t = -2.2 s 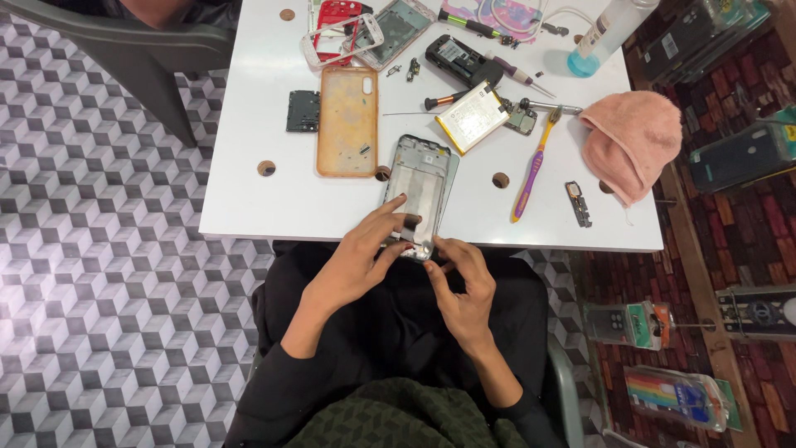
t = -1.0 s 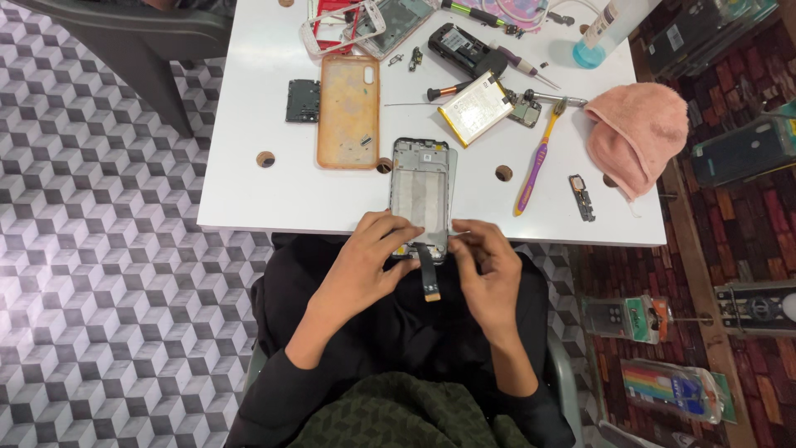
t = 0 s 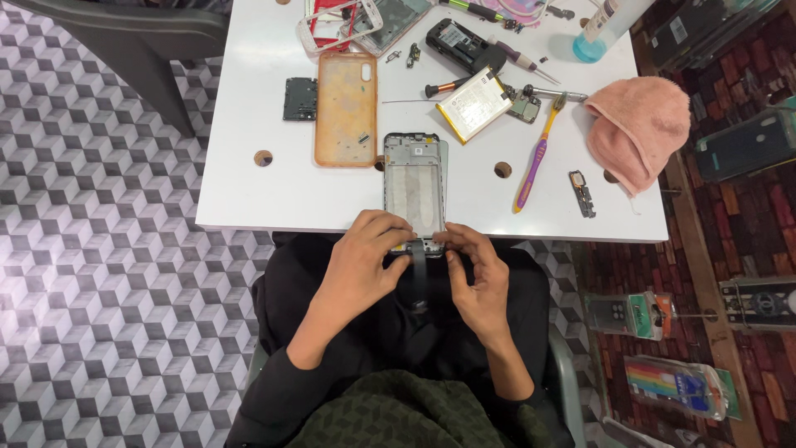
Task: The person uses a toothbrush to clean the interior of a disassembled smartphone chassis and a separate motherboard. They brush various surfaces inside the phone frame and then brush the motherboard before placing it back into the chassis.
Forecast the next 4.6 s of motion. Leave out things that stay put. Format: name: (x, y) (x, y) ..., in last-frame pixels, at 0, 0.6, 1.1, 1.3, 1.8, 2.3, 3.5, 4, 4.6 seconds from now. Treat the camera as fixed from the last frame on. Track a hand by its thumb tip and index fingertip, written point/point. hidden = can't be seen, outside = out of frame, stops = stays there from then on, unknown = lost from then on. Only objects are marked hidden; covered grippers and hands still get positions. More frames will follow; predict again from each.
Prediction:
left hand: (406, 262)/(411, 239) (413, 264)/(402, 234) (418, 248)/(408, 222) (420, 252)/(413, 226) (411, 256)/(415, 233) (408, 258)/(417, 233) (405, 249)/(414, 223) (405, 256)/(417, 232) (417, 256)/(426, 232)
right hand: (449, 256)/(449, 225) (454, 260)/(469, 228) (433, 255)/(446, 230) (433, 254)/(446, 232) (430, 257)/(440, 240) (432, 259)/(461, 231) (427, 256)/(439, 239) (431, 257)/(447, 238) (432, 260)/(465, 231)

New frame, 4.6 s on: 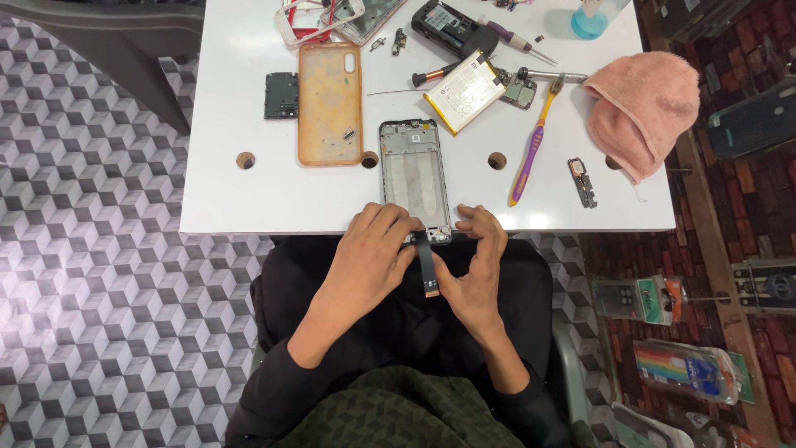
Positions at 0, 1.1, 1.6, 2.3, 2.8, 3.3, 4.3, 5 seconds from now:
left hand: (410, 253)/(417, 227) (410, 258)/(413, 226) (407, 247)/(397, 225) (404, 257)/(410, 230) (399, 259)/(410, 235) (402, 261)/(414, 236) (407, 262)/(415, 230) (397, 256)/(404, 227)
right hand: (427, 255)/(460, 225) (438, 254)/(451, 227) (423, 250)/(425, 228) (426, 252)/(426, 232) (429, 253)/(427, 232) (433, 258)/(449, 215) (432, 255)/(442, 218) (425, 257)/(428, 242)

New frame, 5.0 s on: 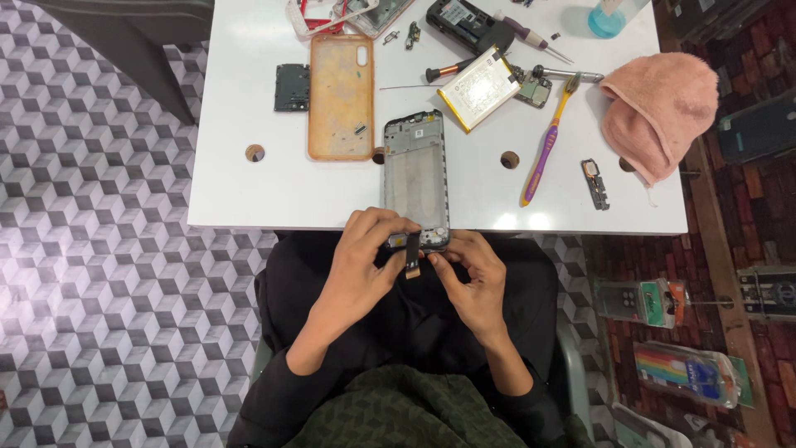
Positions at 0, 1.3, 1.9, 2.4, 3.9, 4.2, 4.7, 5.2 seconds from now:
left hand: (404, 255)/(412, 226) (414, 259)/(423, 232) (413, 258)/(422, 233) (406, 261)/(418, 234) (409, 260)/(416, 236) (409, 260)/(417, 237) (412, 239)/(405, 229) (422, 214)/(414, 210)
right hand: (432, 256)/(436, 241) (438, 254)/(452, 214) (436, 256)/(449, 216) (436, 258)/(445, 245) (437, 257)/(465, 240) (441, 248)/(464, 237) (440, 238)/(461, 234) (433, 232)/(460, 226)

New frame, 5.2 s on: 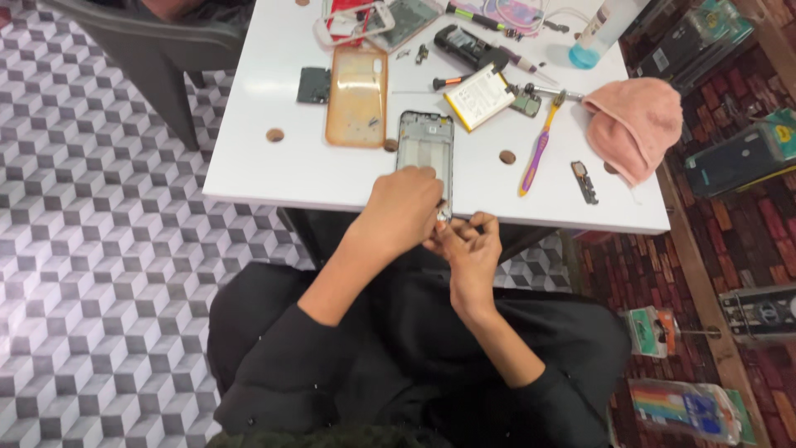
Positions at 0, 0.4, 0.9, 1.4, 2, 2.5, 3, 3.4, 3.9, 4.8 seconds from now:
grey smartphone chassis: (425, 165) (424, 162) (422, 158) (414, 158) (418, 156) (423, 142) stops
left hand: (433, 206)/(426, 202) (428, 231)/(427, 202) (433, 219)/(433, 194) (430, 211)/(432, 192) (421, 209)/(429, 192) (435, 176)/(420, 160) (426, 180)/(421, 176) (424, 180)/(421, 175) (428, 192)/(427, 179) (430, 195)/(429, 179)
right hand: (443, 222)/(467, 218) (442, 225)/(468, 218) (445, 228)/(465, 213) (448, 228)/(460, 194) (468, 176)/(465, 159) (456, 180)/(450, 173) (453, 190)/(453, 183) (453, 191)/(456, 178) (454, 188)/(453, 175) (451, 182)/(455, 176)

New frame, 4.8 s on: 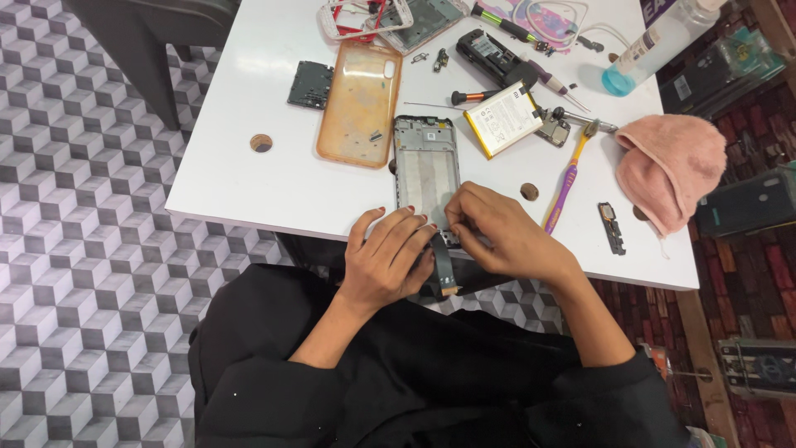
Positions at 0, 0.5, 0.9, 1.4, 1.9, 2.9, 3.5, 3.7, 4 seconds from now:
grey smartphone chassis: (428, 180) (426, 182) (430, 177) (430, 173) (433, 173) (440, 175) (443, 170) (445, 170) (448, 183)
left hand: (430, 243)/(430, 225) (429, 243)/(431, 230) (430, 240)/(417, 211) (432, 242)/(429, 229) (433, 242)/(431, 225) (430, 246)/(434, 223) (440, 228)/(430, 222) (444, 229)/(432, 218) (442, 241)/(434, 232)
right hand: (455, 230)/(460, 224) (452, 235)/(450, 222) (456, 224)/(456, 219) (457, 224)/(461, 221) (468, 202)/(468, 196) (500, 154)/(517, 108) (498, 155)/(501, 121) (506, 155)/(517, 122) (516, 136)/(523, 128)

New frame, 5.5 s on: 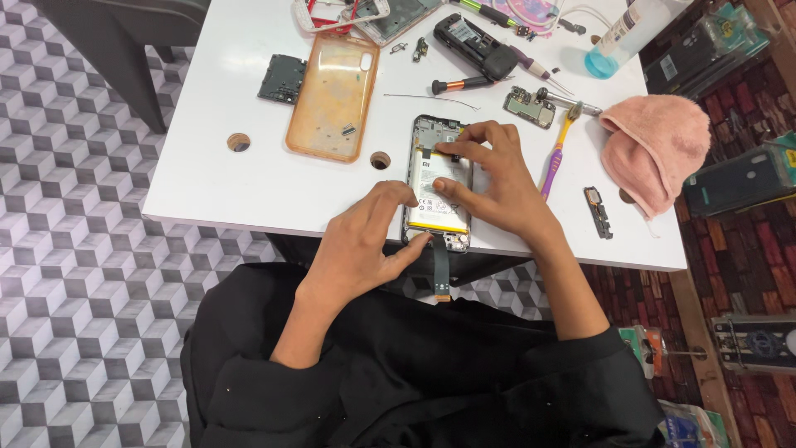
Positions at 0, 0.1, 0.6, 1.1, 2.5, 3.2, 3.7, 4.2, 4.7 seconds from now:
phone motherboard: (530, 108) (530, 108) (520, 113) (503, 137) (357, 213) (371, 212) stops
yellow and purple toothbrush: (553, 163) (553, 163) (553, 163) (553, 163) (549, 168) (454, 224) (451, 255) (447, 268) (469, 238)
left hand: (424, 236)/(407, 200) (425, 235)/(409, 204) (381, 203)/(368, 159) (387, 205)/(374, 165) (330, 229)/(366, 171) (362, 229)/(370, 153) (357, 246)/(362, 154) (358, 244)/(346, 149) (362, 249)/(366, 156)
right hand: (436, 188)/(438, 148) (441, 181)/(443, 134) (519, 132)/(528, 90) (502, 152)/(514, 109) (516, 209)/(522, 184) (489, 247)/(477, 221) (470, 268)/(459, 236) (469, 269)/(458, 249) (485, 256)/(473, 232)

